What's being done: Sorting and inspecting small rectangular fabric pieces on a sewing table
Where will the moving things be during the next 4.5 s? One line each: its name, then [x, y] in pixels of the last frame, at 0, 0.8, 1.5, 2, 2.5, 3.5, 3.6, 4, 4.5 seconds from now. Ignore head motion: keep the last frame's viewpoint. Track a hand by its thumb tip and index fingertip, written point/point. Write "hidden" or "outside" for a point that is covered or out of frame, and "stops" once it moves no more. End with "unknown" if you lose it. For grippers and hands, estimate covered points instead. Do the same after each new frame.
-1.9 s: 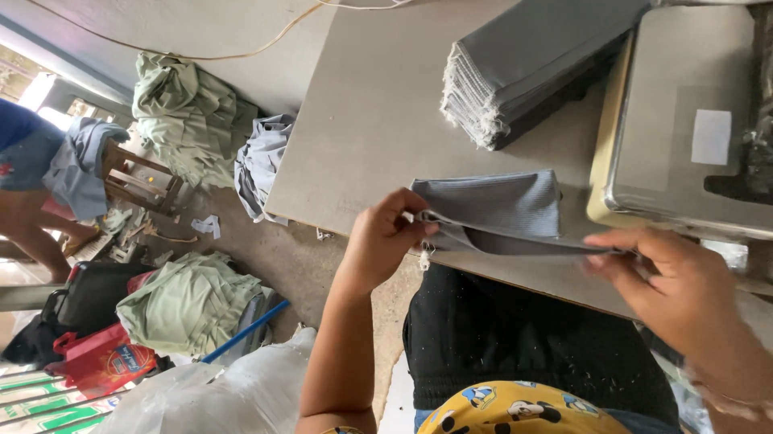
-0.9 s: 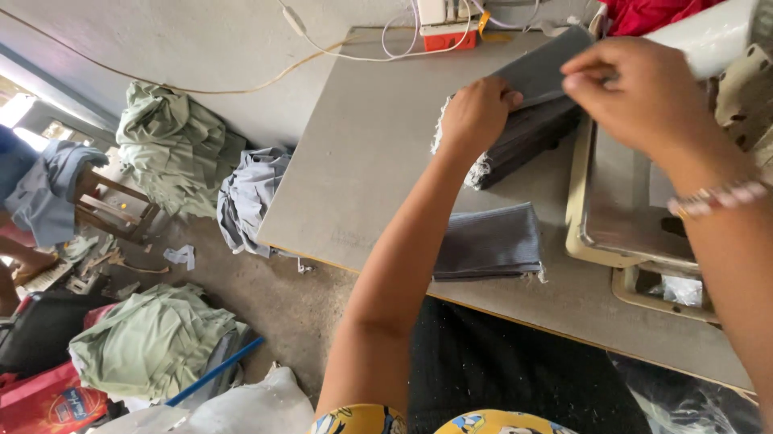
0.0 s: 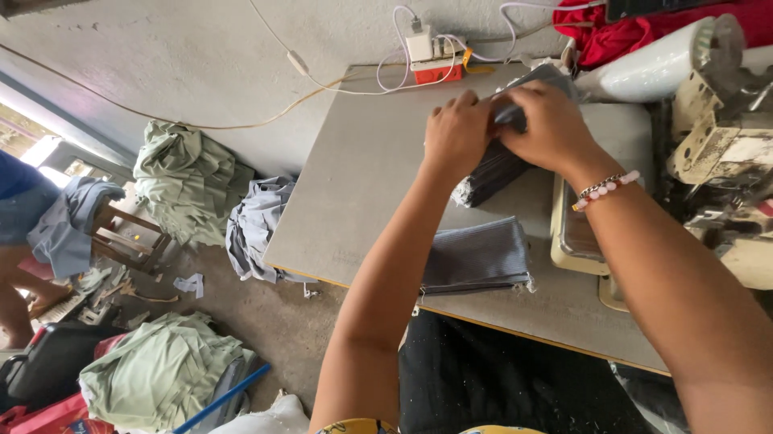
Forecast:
gray ribbed fabric piece: [507, 106] [487, 141] [513, 288] [574, 383] [588, 361] [580, 369] [584, 373] [588, 366] [622, 359]
left hand: [493, 128]/[486, 116] [441, 168]/[447, 148] [484, 217]/[484, 186] [520, 379]/[543, 297] [544, 350]/[548, 338] [596, 383]/[587, 346] [603, 389]/[594, 351] [591, 382]/[585, 337] [614, 351]/[603, 334]
right hand: [507, 131]/[498, 101] [527, 140]/[507, 115] [548, 367]/[552, 379] [604, 339]/[581, 374] [626, 350]/[592, 388] [616, 388]/[580, 397] [645, 412]/[593, 403] [614, 399]/[587, 420] [603, 379]/[601, 336]

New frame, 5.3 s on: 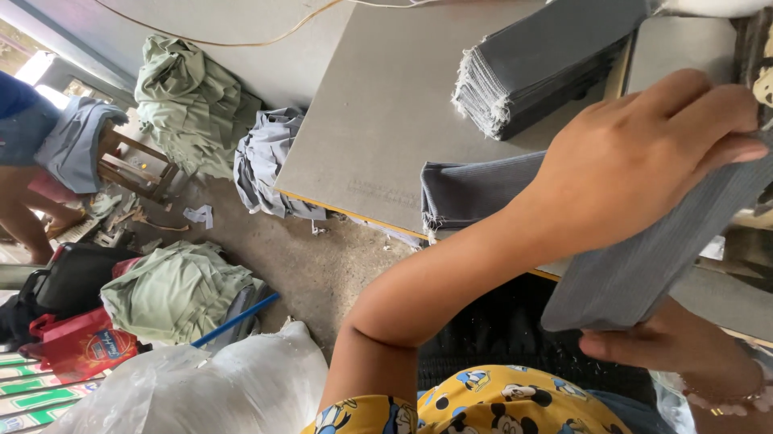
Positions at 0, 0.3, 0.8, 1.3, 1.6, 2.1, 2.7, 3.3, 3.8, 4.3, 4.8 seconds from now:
gray ribbed fabric piece: [652, 247] [634, 204] [604, 227] [544, 201] [503, 170] [492, 179] [497, 187] stops
gray ribbed fabric piece: [556, 46] [556, 46] [556, 46] [556, 46] [556, 46] [556, 46] [573, 21] [569, 26] [545, 29] [501, 136] [576, 255]
left hand: [754, 145]/[730, 127] [692, 98]/[669, 86] [683, 139]/[657, 129] [474, 166]/[469, 143] [413, 187]/[423, 178] [480, 197]/[478, 163] [556, 66]/[539, 49] [545, 44]/[535, 49] [498, 53]/[493, 31] [449, 99]/[456, 110] [579, 149]/[579, 156]
right hand: [587, 337]/[599, 326] [575, 312]/[568, 300] [546, 321]/[537, 309] [606, 263]/[597, 258] [589, 200]/[577, 191] [499, 201]/[514, 158] outside [603, 14]/outside [598, 7]/outside [568, 163]/[541, 138] [626, 317]/[571, 318]

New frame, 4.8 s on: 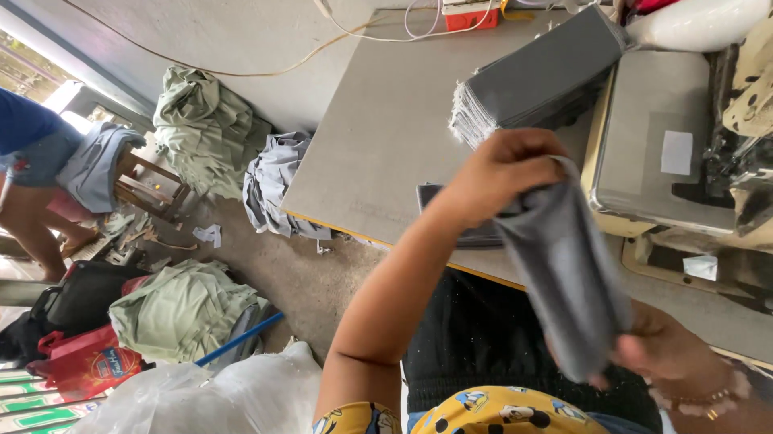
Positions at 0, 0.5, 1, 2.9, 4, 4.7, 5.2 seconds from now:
gray ribbed fabric piece: [565, 271] [621, 296] [609, 303] [622, 236] [581, 220] [618, 223] [583, 213]
left hand: [564, 171]/[564, 177] [590, 262]/[604, 248] [607, 312]/[597, 288] [540, 165]/[538, 180] [583, 151]/[574, 154] [687, 134]/[663, 128] [641, 106]/[616, 109]
right hand: [613, 331]/[561, 332] [692, 292]/[605, 317] [651, 311]/[601, 326] [666, 303]/[674, 304] [575, 331]/[603, 329] [570, 323]/[579, 317] [573, 343]/[560, 322]

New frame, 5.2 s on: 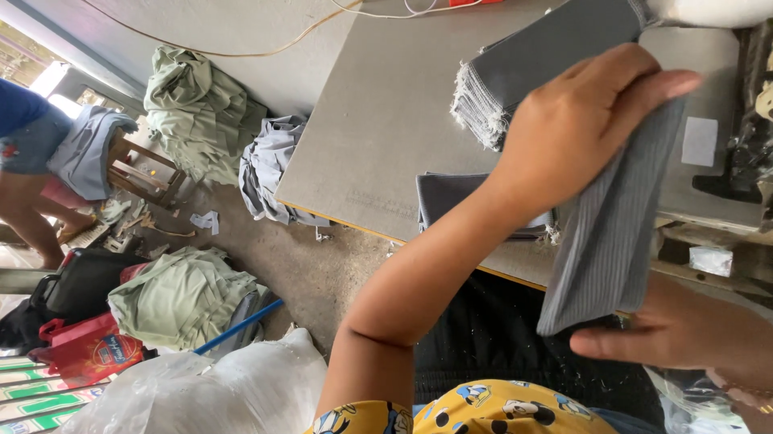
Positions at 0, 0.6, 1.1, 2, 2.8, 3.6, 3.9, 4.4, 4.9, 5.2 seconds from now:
gray ribbed fabric piece: [614, 223] [509, 181] [464, 171] [515, 182] stops
gray ribbed fabric piece: [546, 51] [546, 51] [546, 51] [564, 21] [530, 286] [630, 295] [603, 299] [621, 324] [649, 277] [632, 243]
left hand: [675, 93]/[641, 95] [431, 190]/[438, 174] [414, 193]/[430, 190] [541, 61]/[520, 45] [493, 213]/[472, 212] [596, 312]/[585, 280] [617, 318]/[619, 276] [618, 343]/[636, 303] [647, 264]/[654, 239] [661, 178]/[654, 162]
right hand: [578, 340]/[565, 318] [603, 224]/[611, 176] [568, 236]/[545, 212] [592, 29]/[593, 7] [575, 358]/[535, 306] [634, 302]/[599, 309] [649, 297]/[602, 329] [670, 352]/[609, 360] [578, 336]/[594, 263] [557, 312]/[548, 320]

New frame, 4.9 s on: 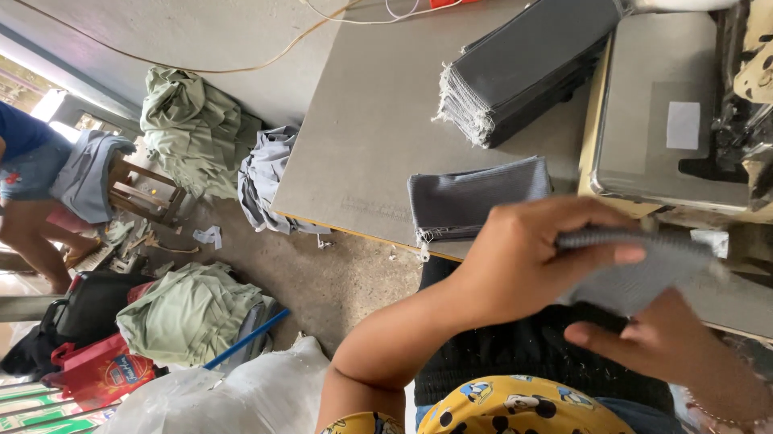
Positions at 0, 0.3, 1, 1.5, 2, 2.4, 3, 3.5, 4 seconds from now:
gray ribbed fabric piece: [634, 268] [615, 234] [656, 222] [680, 232] [533, 232] [537, 225] [566, 225] [581, 283] [579, 272]
left hand: [629, 256]/[635, 230] [633, 170]/[628, 154] [684, 163]/[676, 124] [684, 180]/[663, 145] [500, 195]/[488, 187] [524, 175]/[511, 164] [582, 125]/[571, 108] [571, 271]/[553, 245] [566, 299]/[556, 251]
right hand: [576, 330]/[586, 256] [553, 307]/[545, 315] [570, 304]/[584, 289] [564, 294]/[577, 282] [516, 280]/[519, 265] [494, 279]/[487, 254] [557, 317]/[578, 346] [629, 277]/[615, 308] [594, 252]/[594, 228]

